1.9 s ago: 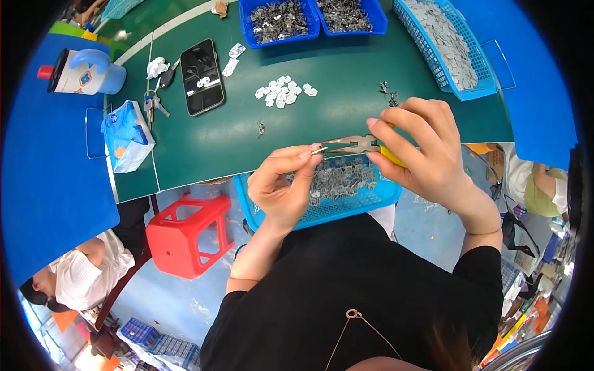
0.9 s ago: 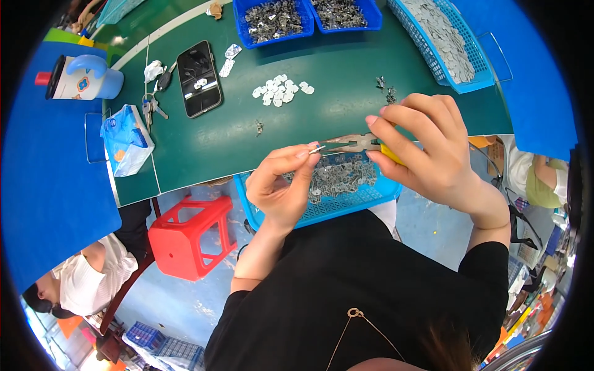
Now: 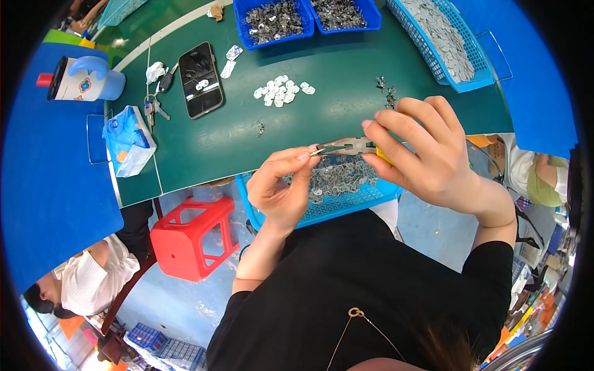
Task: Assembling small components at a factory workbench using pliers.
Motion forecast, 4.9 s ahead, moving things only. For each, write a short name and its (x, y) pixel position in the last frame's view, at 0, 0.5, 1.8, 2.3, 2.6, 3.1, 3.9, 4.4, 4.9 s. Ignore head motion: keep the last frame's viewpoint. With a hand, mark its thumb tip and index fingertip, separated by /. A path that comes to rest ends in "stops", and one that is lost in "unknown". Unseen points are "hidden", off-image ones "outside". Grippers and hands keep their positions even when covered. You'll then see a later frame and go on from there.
yellow-handled needle-nose pliers: (368, 146) (373, 148) (365, 155) (366, 160) (368, 161) (375, 161) (375, 159) (372, 161) (372, 162)
small white plate with metal clip: (316, 151) (313, 155) (318, 157) (319, 161) (323, 163) stops
left hand: (313, 158)/(304, 158) (313, 161)/(303, 157) (322, 165)/(311, 161) (320, 167)/(312, 165) (322, 169)/(314, 167) (324, 169)/(315, 167) (322, 169)/(311, 166) (322, 169)/(316, 166) (322, 167)/(317, 167)
right hand: (381, 156)/(376, 125) (388, 159)/(386, 134) (386, 157)/(379, 130) (387, 164)/(381, 137) (389, 168)/(383, 138) (394, 172)/(390, 139) (395, 168)/(388, 136) (391, 165)/(386, 138) (391, 164)/(392, 142)

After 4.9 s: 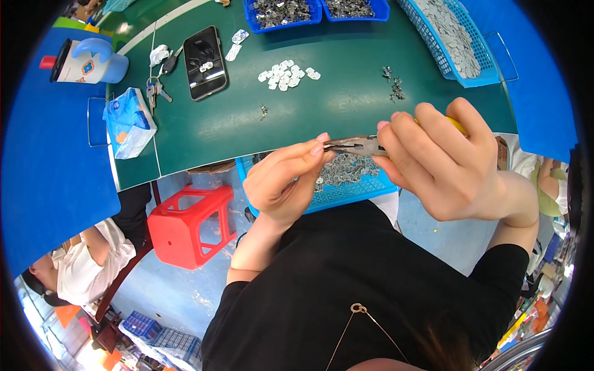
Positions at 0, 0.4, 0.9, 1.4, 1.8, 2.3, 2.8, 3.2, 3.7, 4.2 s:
yellow-handled needle-nose pliers: (377, 146) (380, 150) (373, 142) (319, 101) stops
small white oval plate: hidden hidden hidden (266, 76) (266, 86) (266, 101) (267, 117) (312, 116) (313, 124) (315, 125)
left hand: (325, 151)/(320, 149) (328, 158)/(321, 152) (327, 162)/(318, 152) (265, 80)/(264, 72) (247, 93)/(244, 90) (232, 115)/(235, 99) (257, 123)/(257, 114) (303, 128)/(301, 113) (309, 132)/(310, 117) (309, 134)/(311, 121)
right hand: (396, 149)/(398, 125) (398, 153)/(397, 128) (388, 151)/(383, 125) (326, 115)/(324, 90) (283, 133)/(277, 119) (289, 143)/(280, 129) (310, 150)/(297, 141) (318, 133)/(313, 122) (325, 131)/(317, 119) (324, 134)/(314, 126)

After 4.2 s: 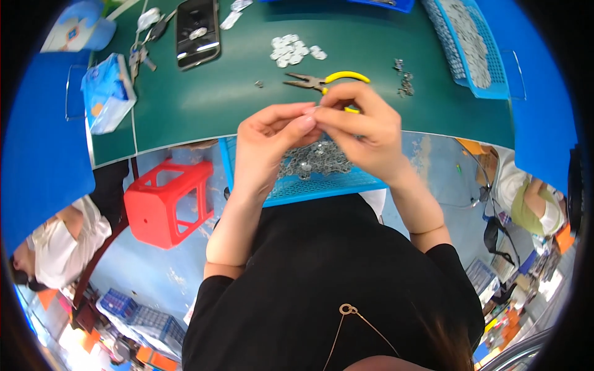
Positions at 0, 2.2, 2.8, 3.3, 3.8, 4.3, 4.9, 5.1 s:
yellow-handled needle-nose pliers: (323, 84) (323, 84) (323, 84) (323, 84) (323, 84) (323, 84) (330, 86) (345, 83)
small white oval plate: (316, 109) (350, 119) (349, 117) (352, 119) (354, 121) (351, 124) (311, 121) (302, 123)
small dark metal clip: hidden (367, 122) (352, 121) (350, 124) (352, 125) (352, 127) (309, 124) (300, 126)
left hand: (308, 118)/(311, 104) (341, 130)/(339, 112) (344, 130)/(340, 112) (346, 134)/(343, 116) (347, 135)/(344, 121) (344, 137)/(339, 121) (306, 132)/(297, 124) (296, 135)/(286, 131)
right hand: (325, 121)/(316, 110) (375, 123)/(369, 111) (365, 126)/(365, 115) (364, 127)/(365, 116) (364, 130)/(367, 121) (358, 139)/(359, 121) (336, 101)/(335, 71) (350, 94)/(349, 72)

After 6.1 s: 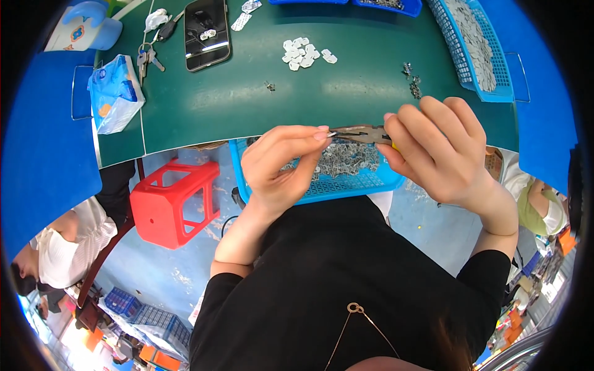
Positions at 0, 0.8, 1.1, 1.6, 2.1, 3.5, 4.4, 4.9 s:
yellow-handled needle-nose pliers: (384, 135) (390, 139) (387, 140) (381, 143) (379, 144) (353, 91) stops
small white oval plate: hidden hidden hidden hidden hidden hidden (252, 91) (275, 78)
left hand: (323, 140)/(321, 136) (326, 150)/(318, 138) (328, 151)/(320, 138) (328, 148)/(322, 139) (327, 145)/(324, 138) (249, 45)/(248, 39) (249, 95)/(246, 83) (270, 95)/(264, 76)
right hand: (396, 136)/(399, 118) (402, 145)/(399, 116) (402, 143)/(393, 119) (399, 145)/(403, 126) (393, 149)/(395, 127) (307, 107)/(301, 96) (286, 50)/(281, 48) (290, 83)/(285, 75)

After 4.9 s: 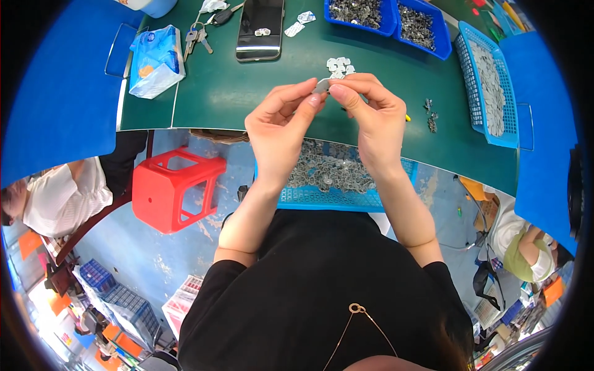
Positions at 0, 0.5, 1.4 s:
left hand: (314, 98)/(312, 81) (326, 101)/(323, 80) (314, 102)/(308, 87)
right hand: (335, 93)/(332, 84) (336, 91)/(336, 85) (340, 115)/(321, 93)

